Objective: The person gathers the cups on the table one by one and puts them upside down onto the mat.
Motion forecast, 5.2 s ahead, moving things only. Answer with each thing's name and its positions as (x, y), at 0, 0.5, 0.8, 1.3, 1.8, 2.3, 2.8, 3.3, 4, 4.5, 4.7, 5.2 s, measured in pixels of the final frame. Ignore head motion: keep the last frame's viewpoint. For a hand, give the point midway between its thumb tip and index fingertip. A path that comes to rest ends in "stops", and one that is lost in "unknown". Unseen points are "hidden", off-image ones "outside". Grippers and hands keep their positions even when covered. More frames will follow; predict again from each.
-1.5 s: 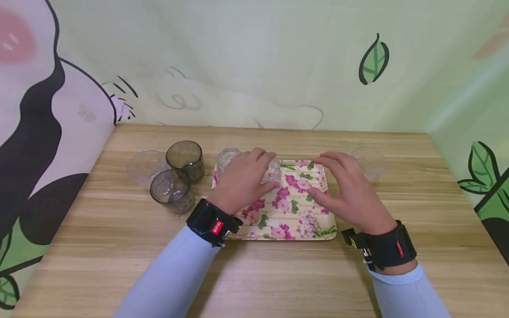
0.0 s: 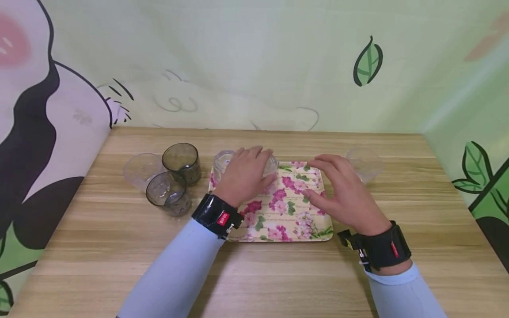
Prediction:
left hand: (270, 163) (264, 160) (259, 163) (258, 169) stops
right hand: (300, 177) (301, 177) (303, 175) (303, 174) (305, 174) (307, 172) (317, 169) (325, 164) (332, 161) (334, 159) stops

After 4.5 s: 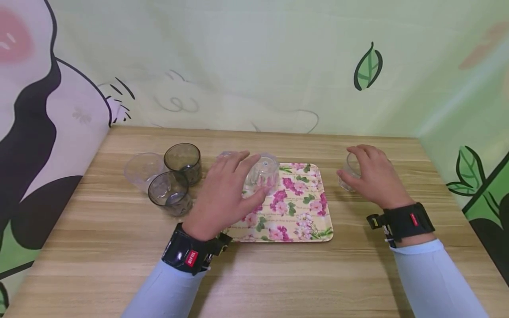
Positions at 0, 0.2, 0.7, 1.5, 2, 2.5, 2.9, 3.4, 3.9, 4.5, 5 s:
clear faceted glass: (358, 170) (358, 170) (358, 170) (356, 171) (357, 171) (356, 171) (354, 170) (344, 173) (328, 179) (313, 185) (301, 187)
left hand: (259, 171) (258, 171) (258, 171) (258, 171) (258, 172) (259, 173) (261, 173) (263, 175) (266, 176) (270, 182) (276, 187)
right hand: (334, 161) (334, 160) (334, 160) (335, 160) (336, 160) (337, 159) (336, 160) (327, 162) (316, 168) (308, 174) (298, 177)

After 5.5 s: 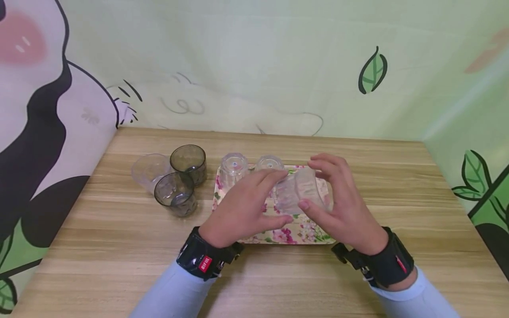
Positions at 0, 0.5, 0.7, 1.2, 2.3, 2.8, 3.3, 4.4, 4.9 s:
clear faceted glass: (301, 192) (301, 192) (299, 190) (299, 188) (287, 192) (280, 196) (276, 196) (285, 195) (296, 190)
left hand: (284, 192) (283, 192) (280, 191) (279, 189) (280, 189) (281, 191) (279, 190) (291, 190) (302, 183)
right hand: (298, 182) (301, 182) (301, 182) (300, 183) (296, 190) (317, 177) (322, 178) stops

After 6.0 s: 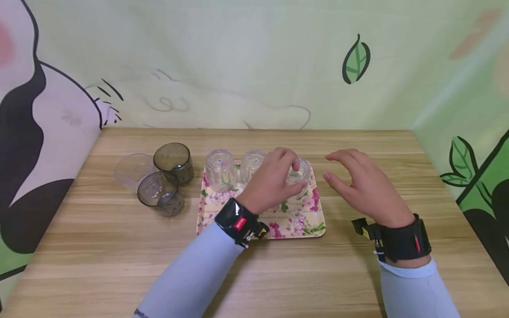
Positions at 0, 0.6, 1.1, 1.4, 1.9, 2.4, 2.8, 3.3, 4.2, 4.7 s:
left hand: (294, 177) (300, 173) (300, 170) (299, 169) (299, 166) (296, 167) (291, 170) (262, 167) (255, 164) (256, 165)
right hand: (317, 166) (320, 166) (321, 166) (321, 166) (319, 167) (314, 167) (310, 168) (308, 169) (300, 167) (297, 170)

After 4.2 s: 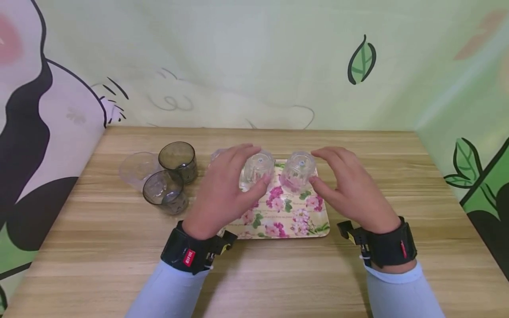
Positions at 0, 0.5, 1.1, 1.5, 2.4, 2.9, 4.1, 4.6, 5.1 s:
left hand: (261, 163) (262, 164) (242, 163) (207, 166) (184, 177) (185, 180) (189, 185) stops

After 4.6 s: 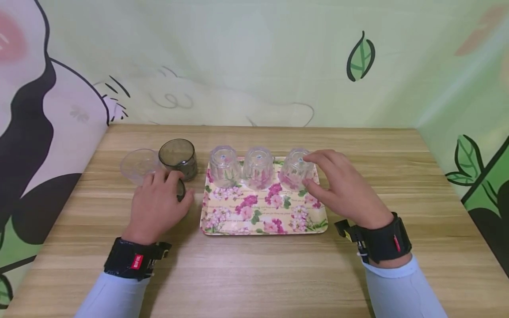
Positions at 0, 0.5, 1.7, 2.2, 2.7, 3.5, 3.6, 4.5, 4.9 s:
smoky gray glass: (168, 191) (169, 191) (182, 191) (211, 185) (237, 183) (268, 186) (272, 187) (275, 183) (289, 181)
left hand: (188, 182) (188, 183) (195, 180) (215, 171) (232, 168) (256, 170) (258, 171) (256, 172) (262, 174)

